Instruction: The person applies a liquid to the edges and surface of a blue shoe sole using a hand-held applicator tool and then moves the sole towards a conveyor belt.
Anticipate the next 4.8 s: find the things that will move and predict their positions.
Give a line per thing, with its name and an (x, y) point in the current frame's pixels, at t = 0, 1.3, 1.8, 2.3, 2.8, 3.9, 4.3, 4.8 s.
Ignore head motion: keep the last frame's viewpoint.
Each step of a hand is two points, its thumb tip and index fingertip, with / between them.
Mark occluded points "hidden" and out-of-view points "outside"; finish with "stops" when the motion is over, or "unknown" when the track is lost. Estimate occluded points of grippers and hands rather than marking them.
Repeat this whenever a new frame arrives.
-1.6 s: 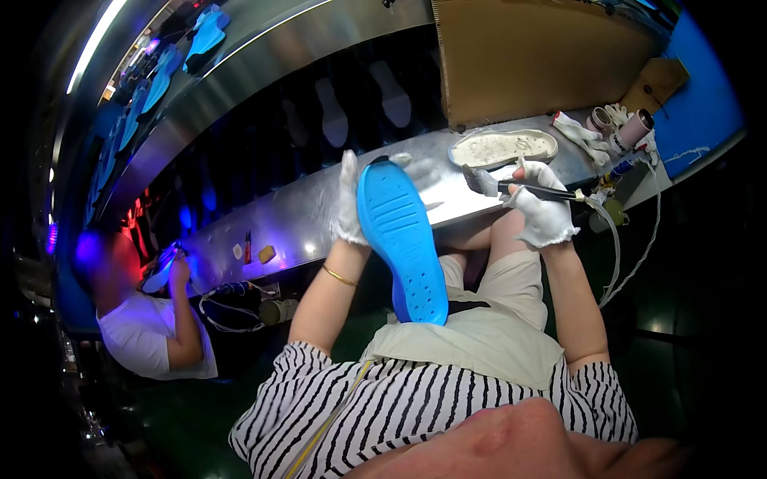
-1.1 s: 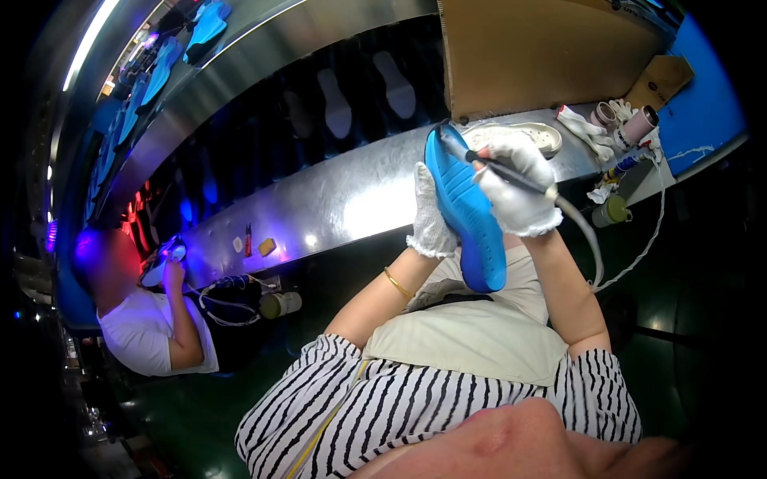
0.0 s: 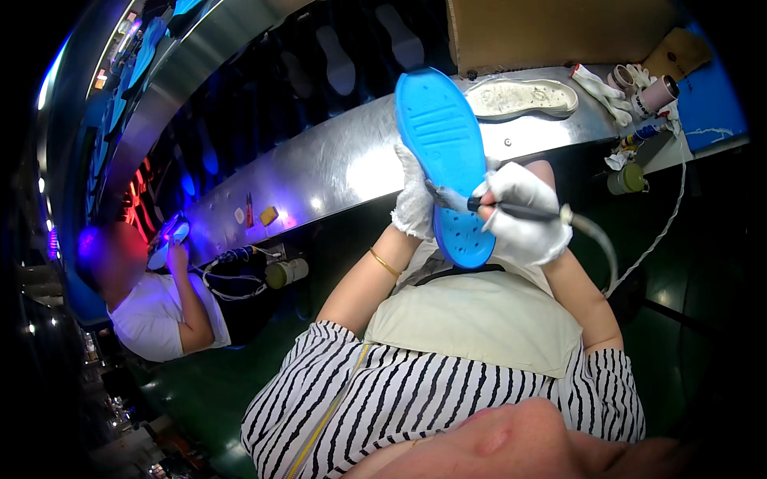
blue shoe sole: (447, 165) (419, 77) (443, 110) (444, 111) (373, 113) (440, 142) (426, 126) (444, 104)
black applicator brush with hose: (501, 210) (498, 177) (490, 182) (512, 149) (528, 139) (494, 197) (487, 208) (513, 179)
left hand: (391, 144)/(468, 141) (338, 98)/(440, 51) (438, 61)/(457, 79) (447, 57)/(457, 72) (332, 72)/(395, 67) (383, 111)/(445, 99) (368, 100)/(427, 88) (389, 122)/(458, 101)
right hand: (484, 214)/(490, 202) (479, 193)/(479, 178) (477, 197)/(477, 185) (496, 169)/(496, 160) (512, 146)/(517, 129) (477, 193)/(473, 174) (472, 203)/(471, 188) (492, 185)/(496, 173)

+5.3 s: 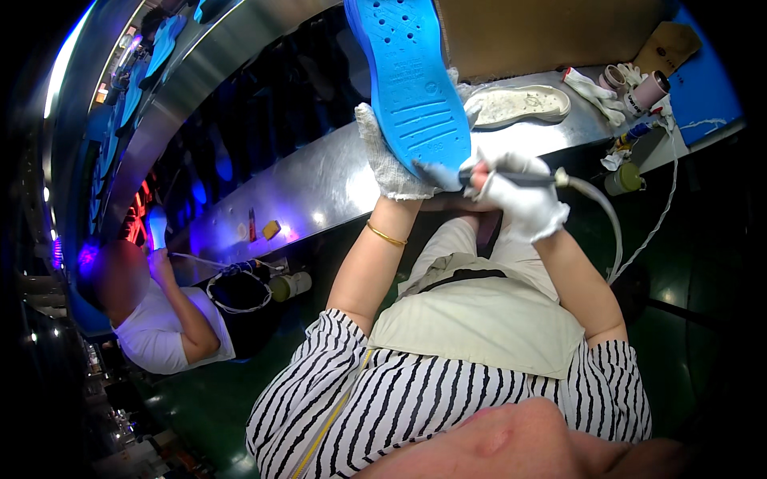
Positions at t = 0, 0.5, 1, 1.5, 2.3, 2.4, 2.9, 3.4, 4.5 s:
blue shoe sole: (411, 78) (410, 77) (406, 76) (460, 100) (472, 136) (468, 135) (437, 98) (435, 111) (432, 125)
black applicator brush with hose: (501, 178) (490, 187) (504, 190) (493, 179) (518, 154) (529, 152) (479, 195) (494, 166) (516, 199)
left hand: (352, 108)/(420, 65) (348, 97)/(418, 62) (340, 77)/(420, 50) (412, 67)/(454, 85) (452, 96)/(468, 114) (446, 93)/(467, 115) (387, 95)/(449, 92) (394, 115)/(450, 106) (391, 115)/(444, 111)
right hand: (482, 180)/(481, 172) (476, 190)/(475, 179) (485, 199)/(490, 187) (477, 192)/(474, 182) (505, 174)/(502, 163) (518, 170)/(514, 159) (463, 201)/(462, 194) (472, 174)/(472, 161) (508, 201)/(499, 193)

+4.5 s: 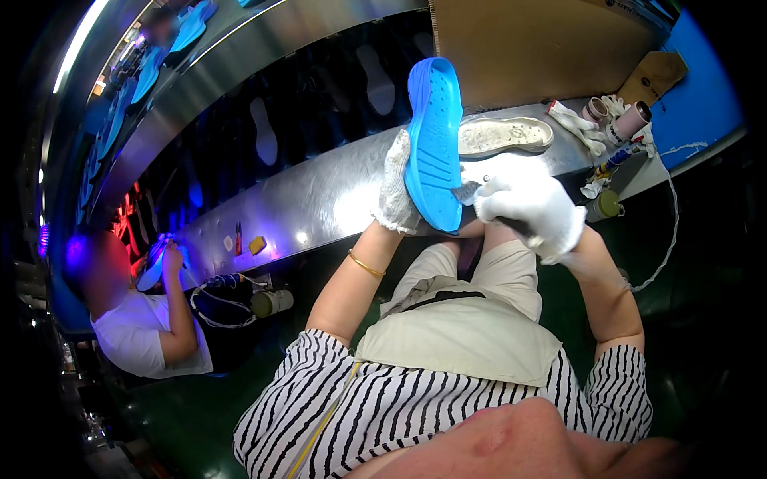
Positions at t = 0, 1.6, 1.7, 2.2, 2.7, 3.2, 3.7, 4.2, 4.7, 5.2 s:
blue shoe sole: (434, 144) outside outside hidden hidden hidden hidden hidden hidden hidden
blue shoe sole: hidden (170, 11) (170, 11) (186, 7) (384, 223) (442, 225) (471, 215) (469, 233) (449, 232) (442, 198)
black applicator brush with hose: (509, 213) (546, 162) (551, 166) (513, 175) (522, 184) (502, 181) (503, 185) (497, 200) (472, 249) (500, 222)
left hand: (396, 133)/(444, 132) outside outside outside (307, 93)/(330, 137) (354, 165)/(410, 152) (406, 172)/(451, 153) (382, 167)/(440, 160) (377, 172)/(421, 163) (392, 198)/(440, 193)
right hand: (502, 216)/(494, 207) (535, 170)/(553, 157) (528, 170)/(543, 158) (502, 181)/(509, 162) (498, 186)/(501, 171) (478, 194)/(480, 165) (480, 185)/(483, 168) (466, 213)/(479, 198) (452, 255)/(458, 243) (475, 235)/(472, 224)

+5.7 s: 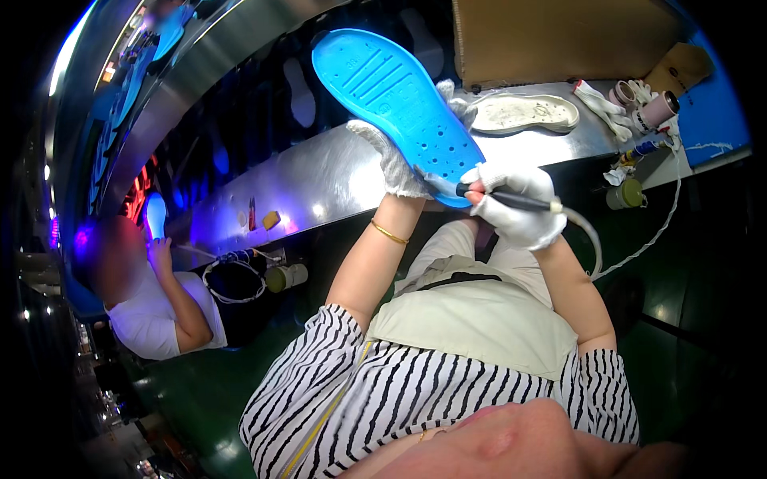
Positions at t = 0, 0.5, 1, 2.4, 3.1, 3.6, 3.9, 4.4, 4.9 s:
blue shoe sole: (401, 114) (392, 86) (445, 100) (441, 166) (451, 153) (433, 141) (461, 125) (434, 91) (435, 90)
black applicator brush with hose: (497, 196) (498, 172) (486, 175) (527, 145) (499, 181) (495, 194) (528, 158) (495, 207) (508, 189)
left hand: (345, 131)/(423, 80) (320, 126)/(418, 56) (405, 90)/(462, 77) (412, 129)/(459, 130) (398, 118)/(457, 111) (372, 107)/(439, 97) (392, 131)/(464, 113) (374, 109)/(447, 78) (366, 101)/(439, 71)
right hand: (479, 194)/(477, 186) (487, 175)/(490, 168) (476, 185)/(474, 175) (506, 148)/(512, 134) (479, 190)/(478, 170) (479, 200)/(478, 187) (508, 161)/(507, 150) (480, 205)/(477, 193) (491, 196)/(489, 187)

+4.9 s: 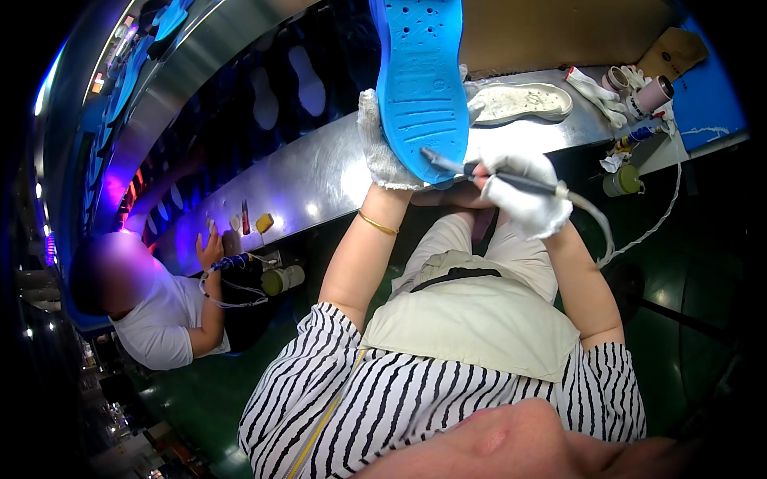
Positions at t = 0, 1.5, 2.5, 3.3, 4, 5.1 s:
blue shoe sole: (422, 81) (450, 78) (484, 118) (437, 87) (448, 108) (443, 62)
black applicator brush with hose: (501, 177) (493, 184) (502, 160) (492, 195) (520, 138) (556, 156)
left hand: (353, 96)/(425, 63) (385, 65)/(434, 69) (461, 77)/(477, 97) (387, 87)/(449, 78) (407, 117)/(458, 103) (388, 42)/(451, 48)
right hand: (484, 184)/(481, 176) (484, 195)/(483, 188) (499, 177)/(492, 165) (474, 199)/(474, 188) (493, 141)/(494, 129) (539, 148)/(536, 138)

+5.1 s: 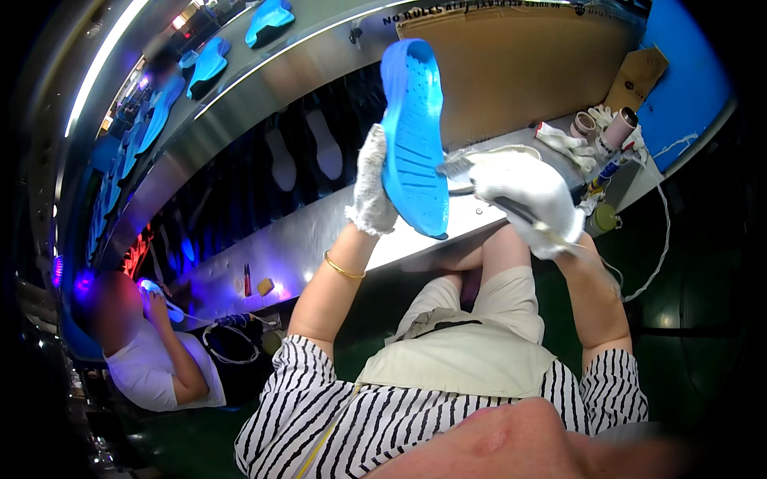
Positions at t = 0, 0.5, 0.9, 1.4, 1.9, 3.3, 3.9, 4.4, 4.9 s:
blue shoe sole: (415, 138) outside outside hidden hidden hidden hidden hidden hidden
blue shoe sole: (270, 20) (270, 20) (269, 16) (228, 136) (407, 260) (426, 250) (363, 188) (385, 165) (420, 181)
black applicator brush with hose: (509, 204) (536, 188) (515, 193) (511, 191) (501, 205) (473, 280) (465, 260) (470, 237) (456, 243)
left hand: (370, 125)/(421, 125) outside (280, 36)/(269, 33) (113, 155)/(131, 153) (353, 201)/(418, 192) (378, 234)/(439, 227) (307, 206)/(384, 145) (319, 190)/(404, 129) (411, 144)/(430, 152)
right hand: (495, 199)/(490, 191) (523, 191)/(531, 181) (503, 197)/(510, 184) (503, 193)/(505, 176) (481, 207)/(486, 193) (461, 277)/(465, 271) (450, 260)/(456, 252) (452, 247)/(455, 232) (447, 253)/(445, 244)

